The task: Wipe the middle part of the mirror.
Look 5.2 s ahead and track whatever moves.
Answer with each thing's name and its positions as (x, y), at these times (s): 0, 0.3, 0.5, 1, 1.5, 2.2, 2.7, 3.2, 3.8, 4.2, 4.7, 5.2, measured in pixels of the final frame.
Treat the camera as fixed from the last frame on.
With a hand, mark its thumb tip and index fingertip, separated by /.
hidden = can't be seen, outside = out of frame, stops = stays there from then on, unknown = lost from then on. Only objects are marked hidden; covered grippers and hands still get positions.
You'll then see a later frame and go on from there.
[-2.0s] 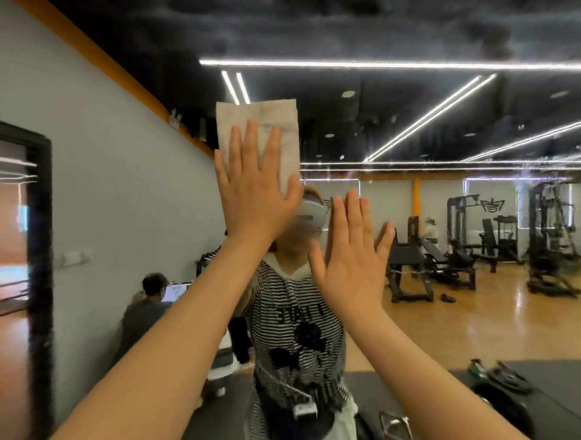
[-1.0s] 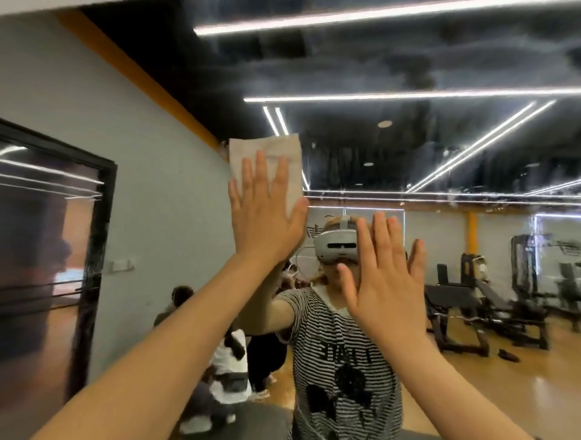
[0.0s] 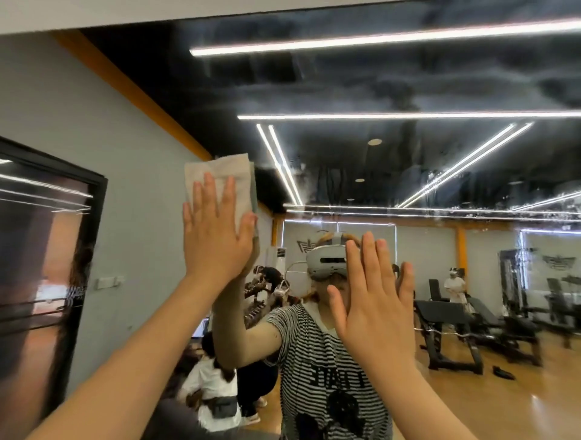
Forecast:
folded white paper towel: (219, 201) (250, 195) (314, 195) (248, 183) (272, 187) (299, 200) (332, 206) (429, 206) (377, 201) (456, 203) (497, 210) (494, 215)
left hand: (249, 210)/(226, 171) (284, 200)/(253, 166) (349, 212)/(331, 167) (282, 191)/(258, 152) (298, 196)/(286, 156) (334, 211)/(310, 170) (365, 216)/(341, 180) (467, 217)/(440, 172) (413, 204)/(378, 171) (493, 220)/(468, 173) (548, 225)/(506, 180) (540, 232)/(503, 189)
right hand: (334, 283)/(359, 241) (334, 282)/(356, 240) (335, 282)/(358, 240) (334, 283)/(358, 240) (334, 283)/(358, 238) (444, 276)/(455, 232) outside outside outside outside stops

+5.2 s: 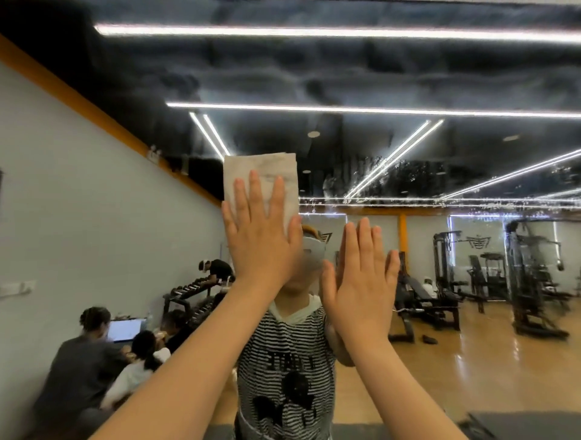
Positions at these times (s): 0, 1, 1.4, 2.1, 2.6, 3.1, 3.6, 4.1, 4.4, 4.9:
folded white paper towel: (261, 201) (266, 205) (266, 205) (265, 187) (356, 188) (428, 196) (298, 182) (331, 180) (434, 195) (429, 197)
left hand: (294, 215)/(274, 177) (295, 213)/(271, 181) (293, 206)/(268, 174) (290, 186)/(265, 155) (383, 193)/(360, 152) (460, 203)/(439, 160) (323, 184)/(300, 148) (359, 181)/(334, 141) (472, 204)/(443, 162) (464, 210)/(438, 169)
right hand: (330, 257)/(356, 222) (457, 276)/(465, 234) (460, 274)/(464, 233) (459, 275)/(469, 233) (461, 276)/(471, 234) (461, 277)/(469, 235) (461, 277)/(465, 238) (460, 277)/(468, 237) (463, 278)/(469, 238) (539, 280)/(549, 238)

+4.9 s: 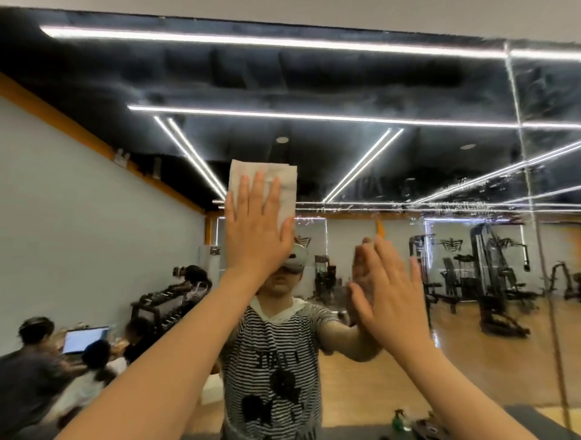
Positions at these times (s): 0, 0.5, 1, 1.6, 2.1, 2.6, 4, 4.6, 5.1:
folded white paper towel: (261, 205) (260, 206) (260, 204) (337, 205) (288, 208) (321, 204) (376, 212) (431, 202) (447, 202)
left hand: (290, 217)/(273, 178) (287, 217)/(271, 181) (286, 216)/(268, 176) (366, 218)/(344, 176) (316, 208)/(293, 173) (345, 214)/(328, 173) (405, 212)/(382, 182) (457, 212)/(441, 174) (477, 207)/(461, 171)
right hand: (351, 281)/(367, 242) (393, 268)/(419, 234) (394, 266)/(419, 232) (395, 267)/(416, 236) (396, 268)/(418, 237) (396, 268)/(417, 236) (499, 276)/(516, 246) (500, 277)/(520, 246) (499, 276)/(522, 245)

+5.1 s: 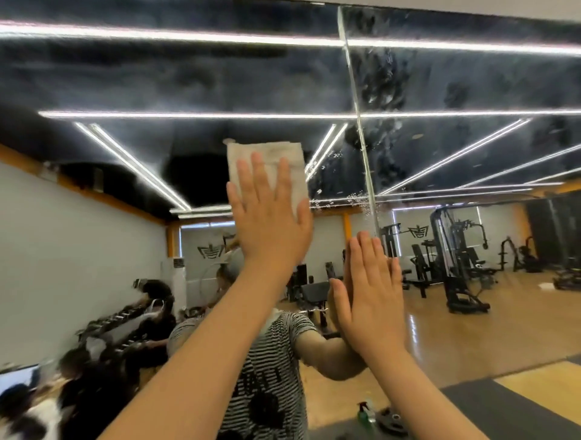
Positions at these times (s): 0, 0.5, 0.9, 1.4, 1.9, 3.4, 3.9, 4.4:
folded white paper towel: (269, 190) (280, 169) (324, 150) (334, 192) (340, 215) (298, 242) (347, 243) (278, 249)
left hand: (302, 194)/(279, 151) (309, 176)/(287, 132) (357, 159)/(347, 115) (364, 206)/(361, 160) (372, 228)/(366, 180) (180, 329)/(159, 275) stops
right hand: (335, 272)/(358, 233) (336, 274)/(358, 233) (335, 274)/(357, 233) (343, 273)/(362, 236) (365, 278)/(366, 241) (261, 245)/(283, 202) (317, 248)/(330, 205) (242, 246)/(260, 203)

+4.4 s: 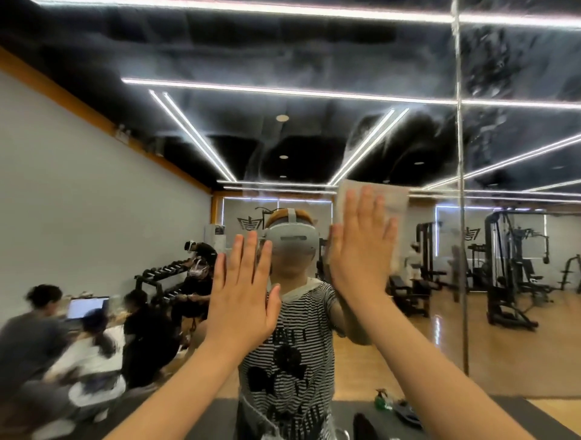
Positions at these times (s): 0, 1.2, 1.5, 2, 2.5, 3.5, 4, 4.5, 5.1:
folded white paper towel: (369, 227) (312, 227) (247, 230) (332, 231) (242, 233) (229, 235) (192, 233) (142, 229) (262, 226)
left hand: (275, 285)/(262, 238) (162, 285)/(155, 245) (160, 286)/(155, 244) (160, 287)/(154, 245) (163, 288)/(156, 243) (60, 287)/(63, 242) stops
right hand: (337, 220)/(356, 184) (276, 216)/(305, 184) (210, 230)/(229, 192) (300, 218)/(333, 187) (205, 230)/(230, 193) (197, 221)/(235, 189) (159, 234)/(181, 197) (94, 228)/(131, 190) (227, 218)/(262, 184)

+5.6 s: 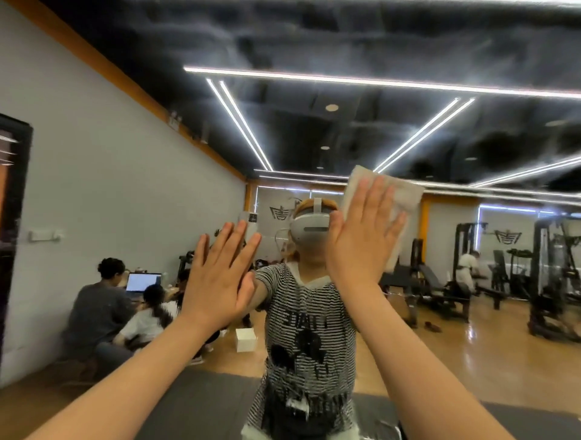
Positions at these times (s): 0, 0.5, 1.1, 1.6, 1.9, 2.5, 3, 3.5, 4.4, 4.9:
folded white paper towel: (378, 220) (320, 223) (321, 227) (322, 227) (317, 231) (309, 224) (256, 215) (183, 216) (169, 206) (274, 215)
left hand: (249, 269)/(255, 225) (248, 269)/(253, 227) (249, 269)/(255, 228) (222, 277)/(236, 236) (102, 256)/(106, 212) (86, 253)/(84, 212) stops
right hand: (340, 209)/(372, 177) (285, 221)/(309, 185) (287, 225)/(310, 188) (288, 224)/(312, 188) (285, 225)/(313, 189) (277, 210)/(313, 184) (231, 215)/(244, 183) (152, 209)/(180, 176) (141, 198)/(164, 164) (250, 204)/(278, 174)

